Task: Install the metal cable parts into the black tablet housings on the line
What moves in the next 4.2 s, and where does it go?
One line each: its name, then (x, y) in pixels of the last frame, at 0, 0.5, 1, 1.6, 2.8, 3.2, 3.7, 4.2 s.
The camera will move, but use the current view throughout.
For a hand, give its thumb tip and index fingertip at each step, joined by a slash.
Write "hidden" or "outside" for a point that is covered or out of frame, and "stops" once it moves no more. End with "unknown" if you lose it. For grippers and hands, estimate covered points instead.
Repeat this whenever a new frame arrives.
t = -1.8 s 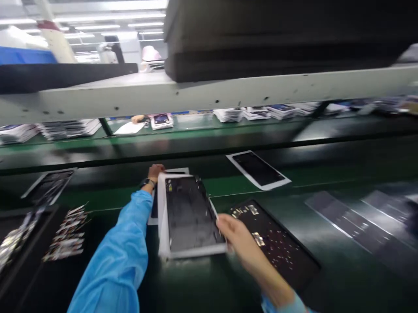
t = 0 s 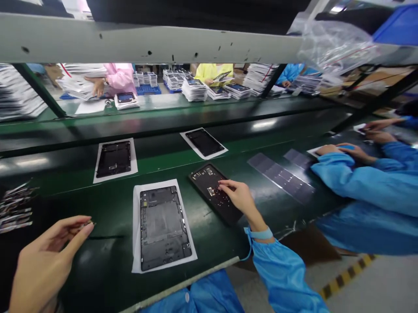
flex cable with metal connector: (99, 237) hidden hidden (165, 245) (161, 246) (160, 249) (158, 255) (158, 257)
right hand: (221, 185)/(217, 184) (221, 188)/(220, 189) (209, 184)/(211, 184) (170, 205)/(170, 201) (164, 219)/(161, 223) (162, 220)/(162, 225) (166, 223)/(163, 228) (164, 224)/(163, 230)

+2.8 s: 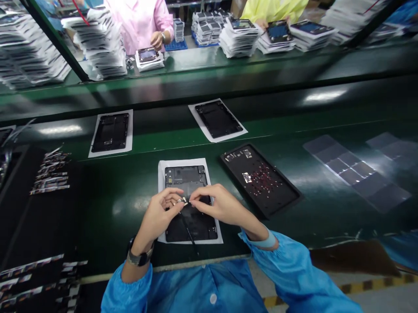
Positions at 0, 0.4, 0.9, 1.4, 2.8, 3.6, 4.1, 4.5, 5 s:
flex cable with metal connector: (187, 226) (186, 231) (184, 235) (183, 236) (182, 205) (163, 189) (214, 200) (214, 201) (209, 196)
left hand: (185, 203)/(184, 194) (185, 203)/(186, 201) (185, 204)/(188, 203) (187, 206)/(187, 203) (185, 206)/(183, 193) (150, 193)/(140, 190) (201, 209)/(196, 202) (203, 213)/(198, 206) (201, 214)/(197, 209)
right hand: (193, 201)/(189, 205) (191, 203)/(190, 208) (194, 205)/(191, 210) (192, 206)/(190, 211) (188, 199)/(188, 208) (205, 217)/(203, 219) (205, 217)/(204, 222) stops

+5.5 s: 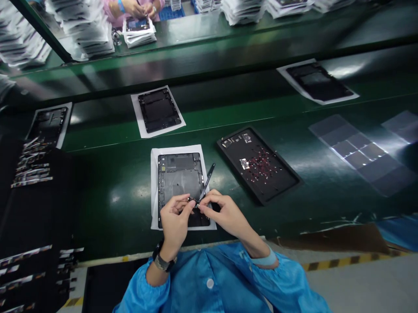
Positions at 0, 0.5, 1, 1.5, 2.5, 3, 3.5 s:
black tablet housing on white sheet: (159, 110) (159, 110) (159, 110) (159, 110) (124, 114) (138, 126) (162, 145)
flex cable with metal connector: (205, 183) (205, 183) (211, 189) (212, 190) (191, 194) stops
left hand: (194, 201)/(190, 196) (193, 201)/(191, 197) (195, 205)/(194, 193) (193, 206)/(196, 193) (162, 185)/(166, 188) (165, 156)/(165, 151) unknown
right hand: (200, 205)/(200, 211) (200, 204)/(199, 209) (200, 203)/(199, 211) (200, 204)/(199, 212) (150, 122)/(154, 122) unknown

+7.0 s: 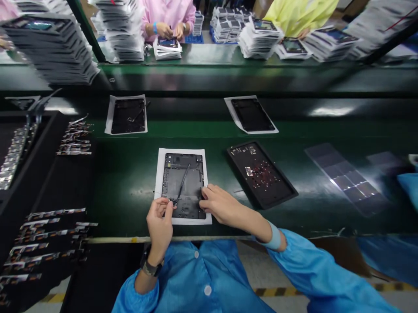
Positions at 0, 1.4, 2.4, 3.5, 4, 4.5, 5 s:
flex cable with metal connector: (181, 186) (187, 182) (199, 182) (201, 191) (204, 195) stops
left hand: (171, 201)/(168, 202) (182, 199)/(177, 197) (190, 198)/(187, 194) (195, 204)/(194, 193) (197, 205)/(198, 192) stops
right hand: (206, 205)/(204, 209) (198, 198)/(196, 201) (196, 202)/(197, 207) (201, 201)/(199, 208) (202, 198)/(203, 212) stops

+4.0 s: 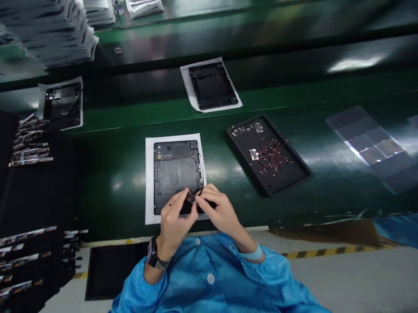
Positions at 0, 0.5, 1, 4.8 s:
flex cable with metal connector: (197, 193) (195, 192) (194, 193) (109, 103)
right hand: (195, 196)/(198, 210) (195, 196)/(196, 209) (194, 196)/(196, 209) (215, 189)/(207, 189)

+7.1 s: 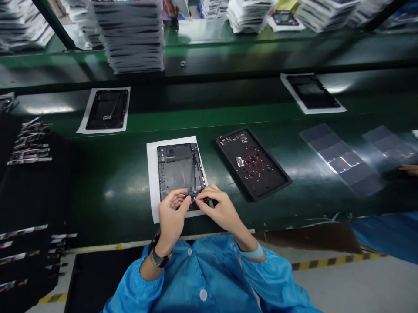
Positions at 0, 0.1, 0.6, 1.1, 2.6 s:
flex cable with metal connector: (194, 177) (194, 176) (195, 175) (194, 176) (195, 195)

